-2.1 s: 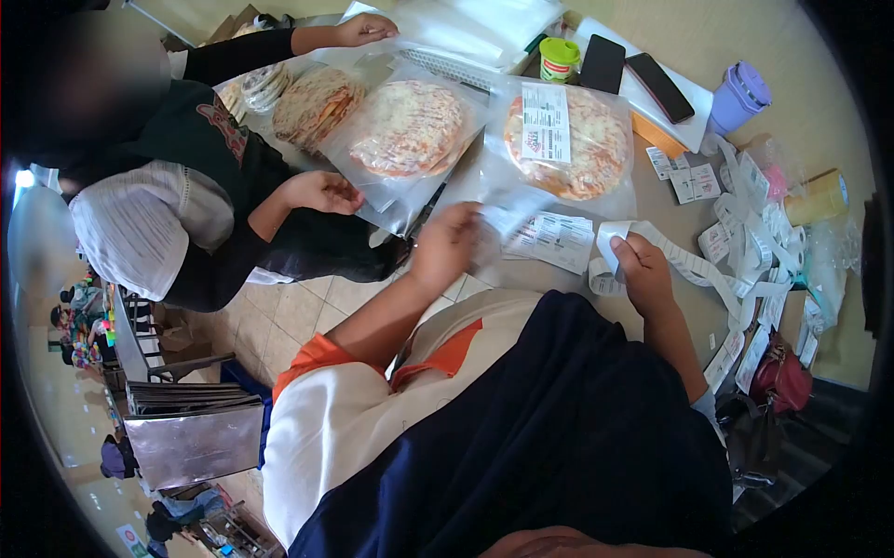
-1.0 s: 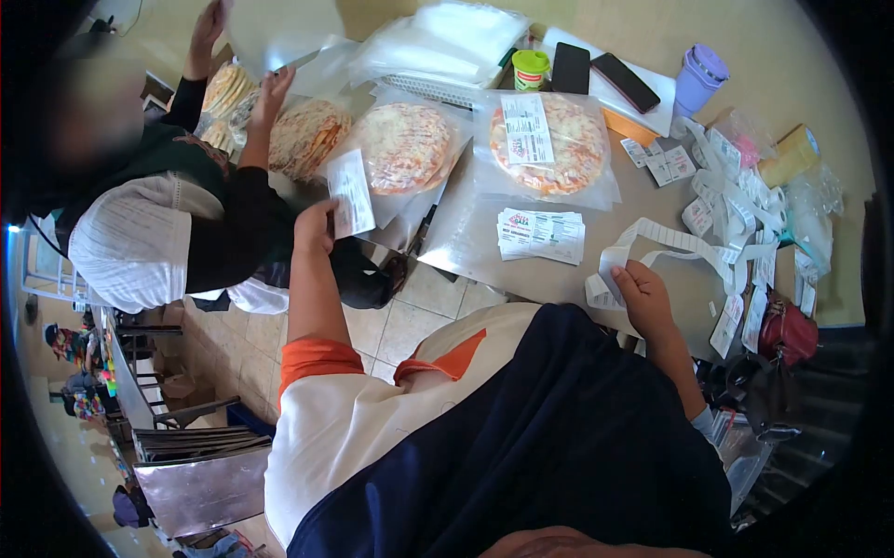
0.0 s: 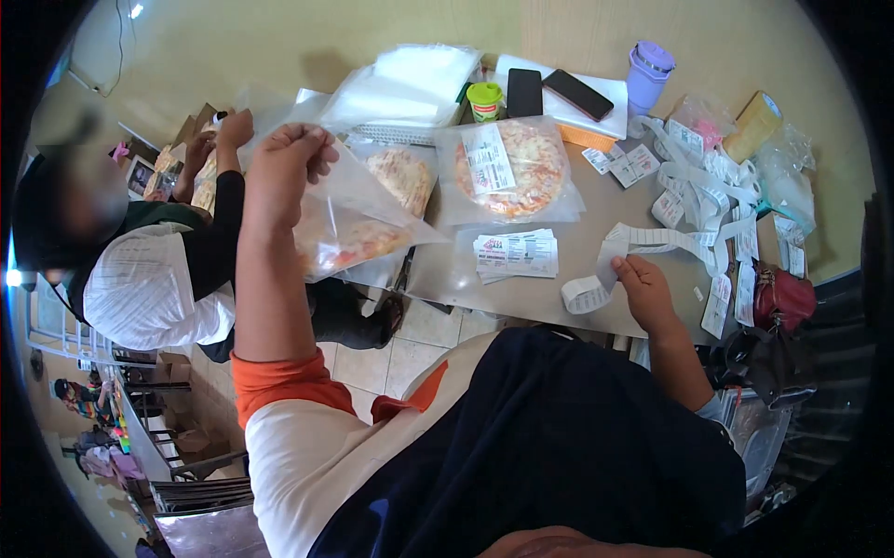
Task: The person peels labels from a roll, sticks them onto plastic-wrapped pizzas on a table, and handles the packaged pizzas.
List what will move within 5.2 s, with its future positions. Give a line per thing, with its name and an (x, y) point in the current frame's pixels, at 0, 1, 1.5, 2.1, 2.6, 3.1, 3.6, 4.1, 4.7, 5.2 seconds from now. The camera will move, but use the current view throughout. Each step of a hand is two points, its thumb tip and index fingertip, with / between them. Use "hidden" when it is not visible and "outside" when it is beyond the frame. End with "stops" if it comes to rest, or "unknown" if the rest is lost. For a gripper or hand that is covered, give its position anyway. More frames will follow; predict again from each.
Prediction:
long white sticker strip: (622, 234) (629, 216) (606, 223) (602, 253) (602, 252) (562, 237) (566, 232) (567, 230) (589, 233) (581, 217)
pizza in clear bag: (349, 230) (510, 164) stops
printed pizza label: (407, 177) (532, 147) stops
printed pizza label: (514, 252) (514, 252) (514, 252) (514, 252) (514, 252) (518, 251) (336, 295) (371, 238) (373, 219) (365, 227)
left hand: (320, 132)/(328, 139) (614, 257)/(609, 228) (591, 267)/(597, 257) (519, 266)/(510, 263) (504, 263)/(497, 239) (491, 245)/(494, 234) (343, 314)/(346, 314) (362, 254)/(366, 251) (363, 237)/(364, 235) (362, 243)/(361, 244)
right hand: (617, 261)/(613, 273) (634, 208)/(618, 222) (607, 225)/(597, 235) (551, 256)/(556, 265) (553, 254)/(558, 263) (554, 252)/(564, 263) (548, 259)/(556, 266) stops

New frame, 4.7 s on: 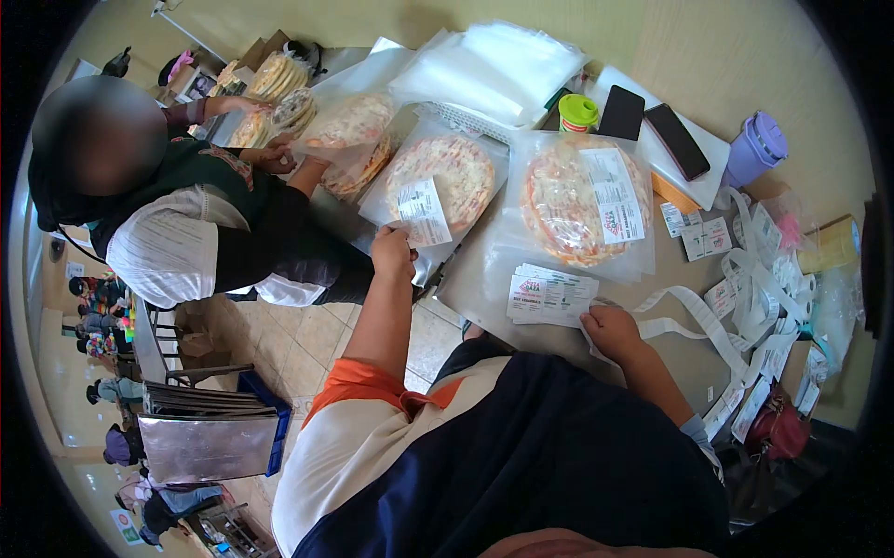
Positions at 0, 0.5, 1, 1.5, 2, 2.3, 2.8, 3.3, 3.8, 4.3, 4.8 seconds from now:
long white sticker strip: (636, 307) (634, 287) (640, 309) (637, 310) (632, 291) (635, 289) (661, 289) (669, 290) (673, 280) (683, 253) (681, 254)
pizza in clear bag: (441, 181) (441, 181) (441, 181) (441, 181) (449, 183) (451, 264) (647, 311) (616, 199) (591, 193) stops
printed pizza label: (422, 212) (412, 218) (430, 197) (435, 186) (433, 207) (454, 278) (685, 319) (610, 184) (570, 176) (552, 174) (574, 178)
left hand: (406, 229)/(409, 226) (404, 235)/(402, 235) (427, 222)/(432, 229) (415, 201)/(419, 218) (415, 206)/(419, 205) (408, 232)/(413, 234) (493, 207)/(513, 215) (584, 162)/(582, 165) (516, 176)/(520, 181) (521, 168)/(524, 165) (554, 171)/(552, 172)
right hand: (585, 317)/(591, 324) (584, 316)/(592, 325) (584, 316)/(591, 324) (585, 319)/(590, 326) (586, 319)/(591, 325) (587, 321)/(591, 326) (584, 322)/(587, 327) (589, 326)/(591, 330) (624, 314)/(626, 325) (662, 262)/(657, 251) (658, 262)/(652, 252)

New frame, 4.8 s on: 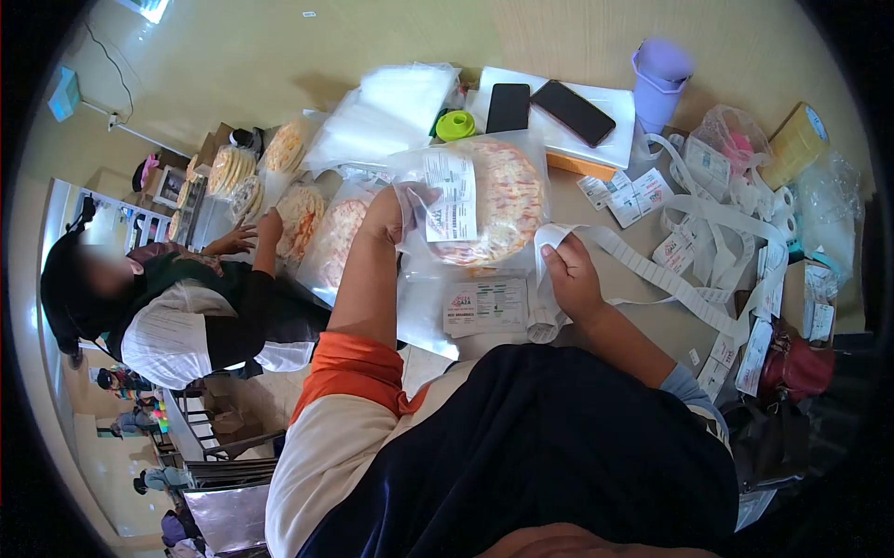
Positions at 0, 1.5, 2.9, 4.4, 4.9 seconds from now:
long white sticker strip: (576, 232) (556, 265) (563, 279) (534, 294) (541, 287)
printed pizza label: (450, 197) (471, 197) stops
printed pizza label: (485, 307) (485, 307) (485, 307) (313, 301) (330, 264)
left hand: (433, 197)/(434, 197) (534, 307)/(535, 305) (490, 324)/(470, 312) (319, 317)/(320, 316) (319, 277)/(325, 278)
right hand: (547, 249)/(543, 240) (566, 275)/(556, 297) (521, 328)/(520, 318) (507, 334)/(501, 320) (507, 335)/(501, 319)

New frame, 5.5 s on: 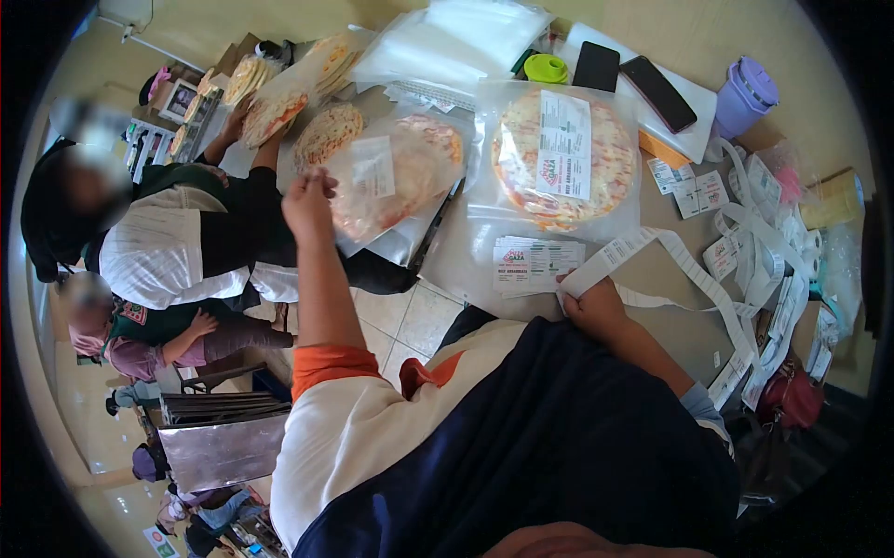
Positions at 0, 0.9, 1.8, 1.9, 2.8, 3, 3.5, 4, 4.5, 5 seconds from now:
long white sticker strip: (612, 255) (655, 259) (653, 255) (650, 256) (628, 259) (612, 255) (613, 265) stops
pizza in clear bag: (374, 186) (573, 159) (561, 158) stops
printed pizza label: (372, 167) (607, 155) stops
printed pizza label: (538, 264) (538, 264) (538, 264) (538, 264) (538, 264) (538, 264) (543, 266) (334, 265) (365, 184) (382, 168)
left hand: (318, 171)/(326, 173) (507, 104)/(509, 110) (602, 303)/(612, 292) (600, 306)/(611, 297) (546, 281)/(528, 276) (530, 273)/(507, 255) (513, 259)/(514, 248) (331, 284)/(333, 279) (347, 200)/(354, 202) (325, 200)/(326, 201)
right hand: (567, 297)/(562, 282) (613, 306)/(609, 297) (625, 282)/(612, 281) (623, 284)/(611, 281) (579, 298)/(576, 282) (578, 299)/(574, 280) (578, 299)/(573, 287) (574, 294)/(573, 280) (573, 293)/(571, 279) (578, 290)/(579, 277)

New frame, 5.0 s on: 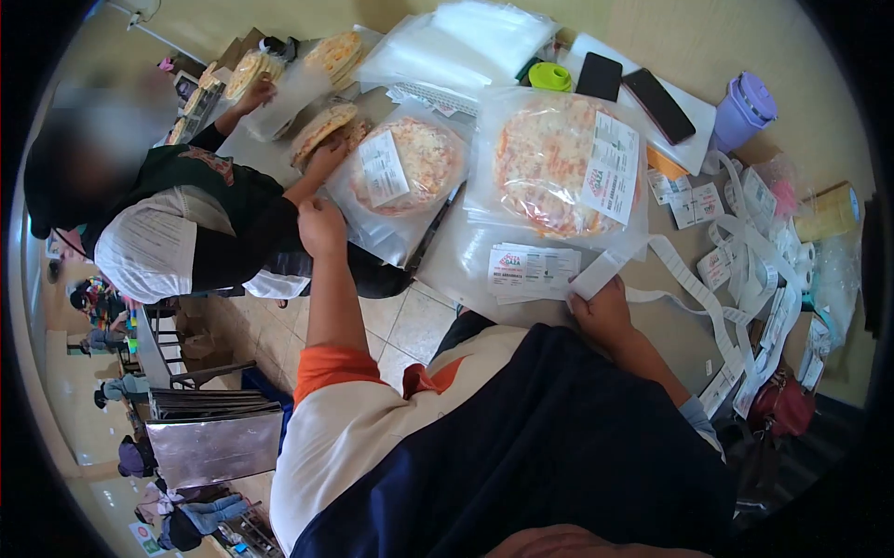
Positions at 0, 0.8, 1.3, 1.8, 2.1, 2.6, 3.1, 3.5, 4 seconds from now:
long white sticker strip: (603, 269) (645, 272) (645, 267) (604, 264) (601, 260) (637, 265) (656, 273) (642, 271) (644, 278)
pizza in clear bag: (408, 166) (408, 166) (408, 166) (408, 166) (408, 166) (408, 166) (405, 166) (402, 166) (427, 126)
left hand: (326, 198)/(326, 199) (586, 322)/(602, 313) (536, 276)/(532, 271) (535, 290)/(513, 276) (512, 268)/(492, 246) (502, 264)/(479, 236) (371, 218)/(377, 234) (363, 182)/(362, 197) outside/(170, 18)
right hand: (575, 296)/(576, 283) (619, 292)/(604, 300) (620, 293)/(611, 291) (582, 298)/(585, 294) (583, 296)/(586, 296) (623, 296)/(624, 293) (664, 282)/(688, 275) (638, 299)/(659, 282) (636, 313)/(624, 302)

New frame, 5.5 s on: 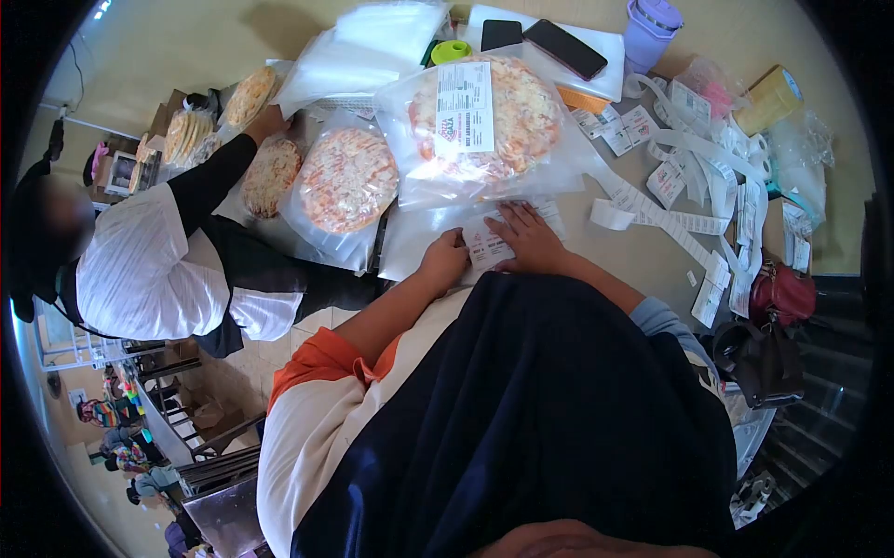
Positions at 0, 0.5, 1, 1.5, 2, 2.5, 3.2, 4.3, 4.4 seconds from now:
pizza in clear bag: (483, 119) (483, 119) (485, 126) (485, 129) (486, 125) (489, 130) (488, 231) (620, 513) (623, 527)
printed pizza label: (464, 107) (464, 107) (464, 113) (464, 119) (466, 115) (466, 119) (444, 200) (630, 526) (634, 538)
stack of printed labels: (506, 234) (565, 224) (586, 215) stops
left hand: (464, 248)/(461, 231) (390, 208)/(400, 213) (410, 169)/(425, 168) (433, 121)/(451, 117) (429, 120)/(446, 115) (433, 106)/(449, 100) (436, 221)/(458, 219) (639, 466)/(639, 463) (648, 479)/(646, 476)
right hand: (499, 265)/(491, 220) (549, 250)/(556, 202) (579, 172)/(586, 158) (526, 84)/(501, 103) (524, 85)/(495, 106) (525, 75)/(488, 102) (636, 228)/(564, 199) outside/(642, 539) outside/(640, 548)

